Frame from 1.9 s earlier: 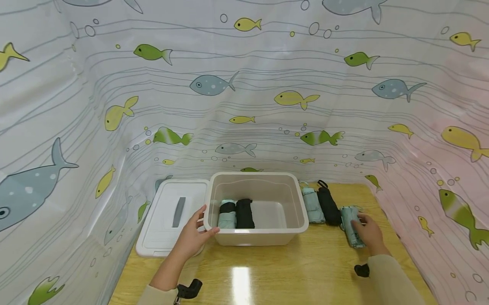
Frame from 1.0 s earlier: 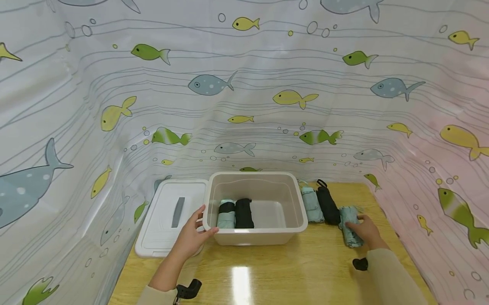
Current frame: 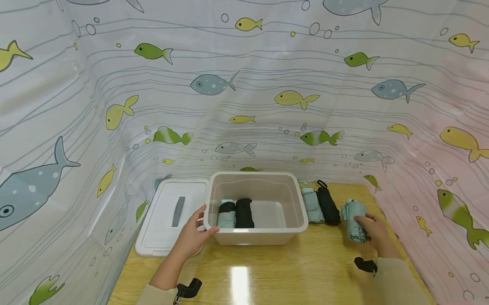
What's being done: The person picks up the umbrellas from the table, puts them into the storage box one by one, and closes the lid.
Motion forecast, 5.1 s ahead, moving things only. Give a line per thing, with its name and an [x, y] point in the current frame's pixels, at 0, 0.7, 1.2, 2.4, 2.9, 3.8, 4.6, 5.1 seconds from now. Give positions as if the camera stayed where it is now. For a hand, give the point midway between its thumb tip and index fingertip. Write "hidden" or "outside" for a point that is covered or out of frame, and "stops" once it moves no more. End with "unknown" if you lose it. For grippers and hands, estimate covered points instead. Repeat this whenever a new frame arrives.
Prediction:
light blue folded umbrella: [355, 221] [350, 203] [337, 193] [283, 190] [270, 194] [266, 206] [262, 212] [260, 213]
right hand: [358, 214] [350, 197] [337, 185] [276, 183] [262, 189] [259, 201] [258, 211] [258, 215]

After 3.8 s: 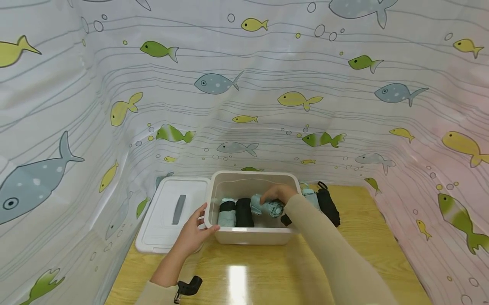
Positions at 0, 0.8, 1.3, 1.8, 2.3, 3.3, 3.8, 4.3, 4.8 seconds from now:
light blue folded umbrella: [267, 206] [262, 212] stops
right hand: [260, 201] [258, 210] [258, 214] [256, 212] [255, 211] [255, 211] [257, 209] [258, 199] [271, 197]

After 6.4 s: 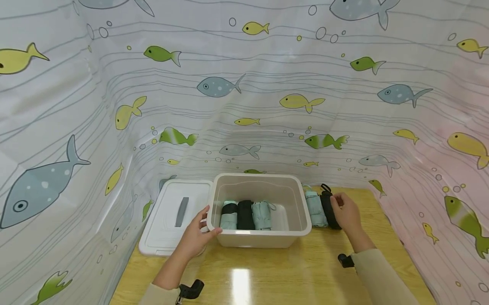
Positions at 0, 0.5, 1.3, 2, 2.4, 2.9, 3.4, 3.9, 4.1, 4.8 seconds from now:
black folded umbrella with loop: [330, 209] [330, 209] [331, 209] [331, 210] [331, 211] [333, 214] [341, 219] [341, 220] [342, 218] [340, 207]
right hand: [329, 199] [337, 206] [334, 210] [333, 211] [333, 213] [335, 215] [342, 219] [343, 219] [343, 217] [340, 206]

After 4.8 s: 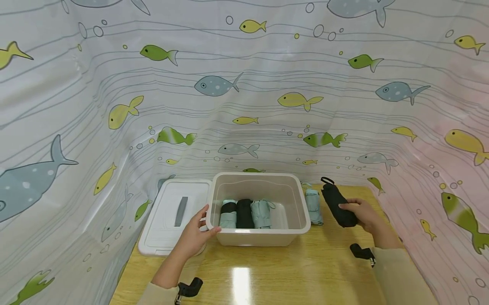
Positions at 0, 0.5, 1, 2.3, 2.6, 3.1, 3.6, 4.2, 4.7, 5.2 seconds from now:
black folded umbrella with loop: [338, 205] [328, 193] [309, 190] [278, 207] [277, 211] [276, 214] stops
right hand: [338, 204] [326, 190] [305, 185] [272, 207] [270, 210] [269, 211] [265, 208] [261, 207] [265, 208] [267, 210]

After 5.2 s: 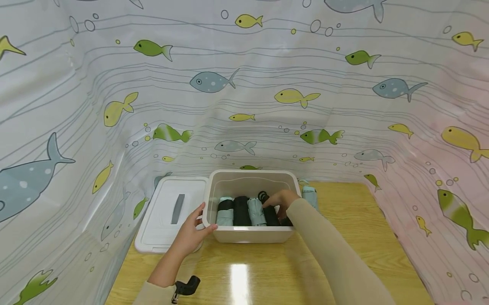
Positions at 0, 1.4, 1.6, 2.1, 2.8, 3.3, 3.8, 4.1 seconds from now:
right hand: [264, 207] [267, 205] [266, 204] [266, 194] [281, 189] [297, 185] [313, 187] [318, 191]

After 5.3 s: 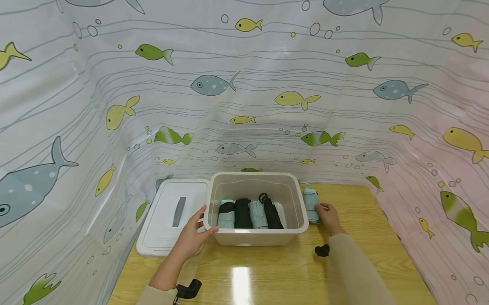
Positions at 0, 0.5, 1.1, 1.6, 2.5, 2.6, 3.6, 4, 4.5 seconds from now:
light blue folded umbrella with loop: [312, 206] [313, 206] [316, 209] [321, 211] [321, 212] [322, 212] [331, 205] [327, 194] [316, 189]
right hand: [315, 205] [313, 208] [317, 211] [323, 213] [324, 211] [324, 211] [333, 202] [329, 191] [313, 183]

